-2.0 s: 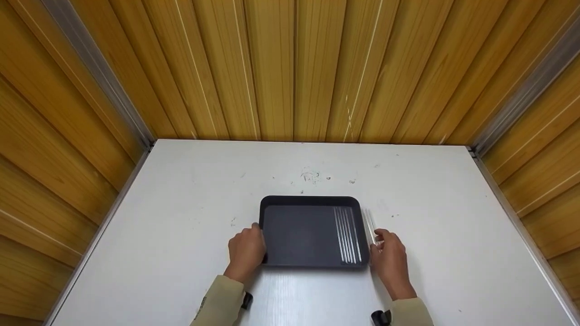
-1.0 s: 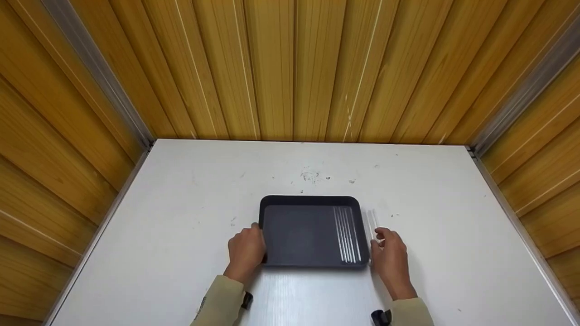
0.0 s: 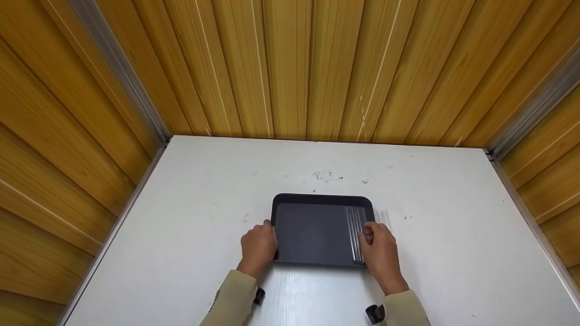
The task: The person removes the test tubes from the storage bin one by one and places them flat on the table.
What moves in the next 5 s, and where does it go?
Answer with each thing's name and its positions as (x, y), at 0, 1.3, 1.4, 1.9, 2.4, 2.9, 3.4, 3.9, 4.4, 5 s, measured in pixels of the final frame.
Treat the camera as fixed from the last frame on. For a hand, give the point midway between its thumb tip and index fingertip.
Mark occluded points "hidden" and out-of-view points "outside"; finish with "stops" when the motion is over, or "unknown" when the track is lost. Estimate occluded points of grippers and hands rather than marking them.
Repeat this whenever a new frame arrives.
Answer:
right hand: (366, 233) (354, 237) (354, 237) (352, 237) (349, 238) (348, 238) (350, 235) (350, 234) (352, 234) (356, 233)

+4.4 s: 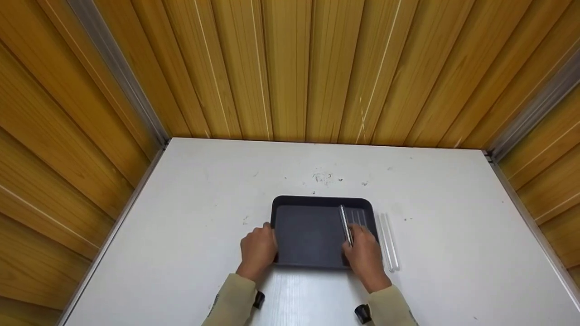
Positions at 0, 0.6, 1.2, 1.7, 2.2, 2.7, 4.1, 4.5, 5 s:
clear test tube: (348, 233) (352, 231) (357, 230) (362, 230) (368, 231) (379, 231) (401, 238) stops
right hand: (353, 236) (356, 235) (363, 234) (369, 234) (374, 236) (386, 235) (408, 243) stops

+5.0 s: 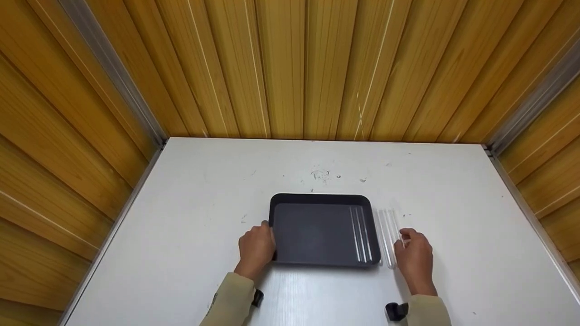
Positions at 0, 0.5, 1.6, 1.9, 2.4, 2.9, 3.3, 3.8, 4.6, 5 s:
right hand: (406, 238) (403, 236) (381, 232) (373, 232) (367, 231) (359, 233) (354, 236) stops

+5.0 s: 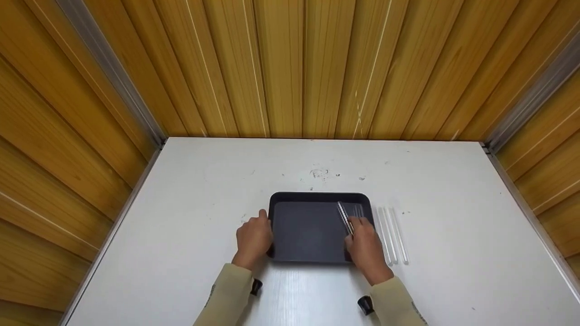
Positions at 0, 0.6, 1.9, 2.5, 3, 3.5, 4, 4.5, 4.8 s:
clear test tube: (349, 227) (356, 224) (376, 225) (385, 227) (393, 231) (395, 232) stops
right hand: (354, 230) (361, 227) (380, 227) (391, 230) (398, 233) (400, 231) (400, 232) (393, 228) (386, 227)

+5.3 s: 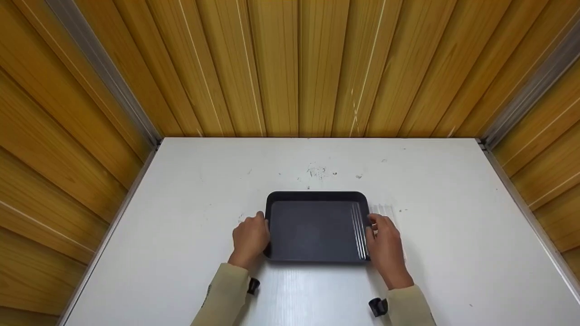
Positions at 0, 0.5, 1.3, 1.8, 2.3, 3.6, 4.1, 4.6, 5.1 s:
clear test tube: (362, 230) (362, 230) (362, 230) (360, 230) (353, 229) (349, 228) (351, 227) (352, 224) (356, 222)
right hand: (373, 225) (363, 226) (352, 230) (355, 230) (355, 231) (354, 227) (355, 226) (357, 224) (362, 222)

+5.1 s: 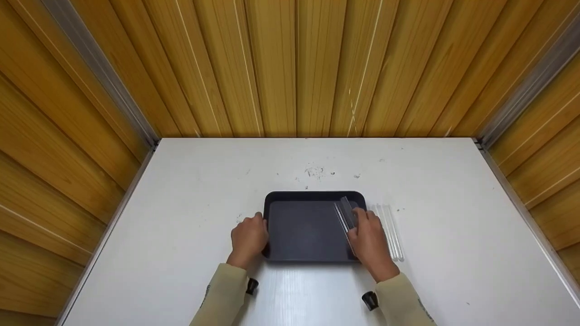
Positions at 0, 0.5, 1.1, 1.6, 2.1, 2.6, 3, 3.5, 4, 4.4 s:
clear test tube: (354, 222) (359, 221) (365, 222) (368, 223) (374, 226) (383, 229) (391, 229) (399, 229) stops
right hand: (360, 221) (363, 221) (370, 221) (373, 224) (379, 226) (388, 229) (397, 228) (404, 227) stops

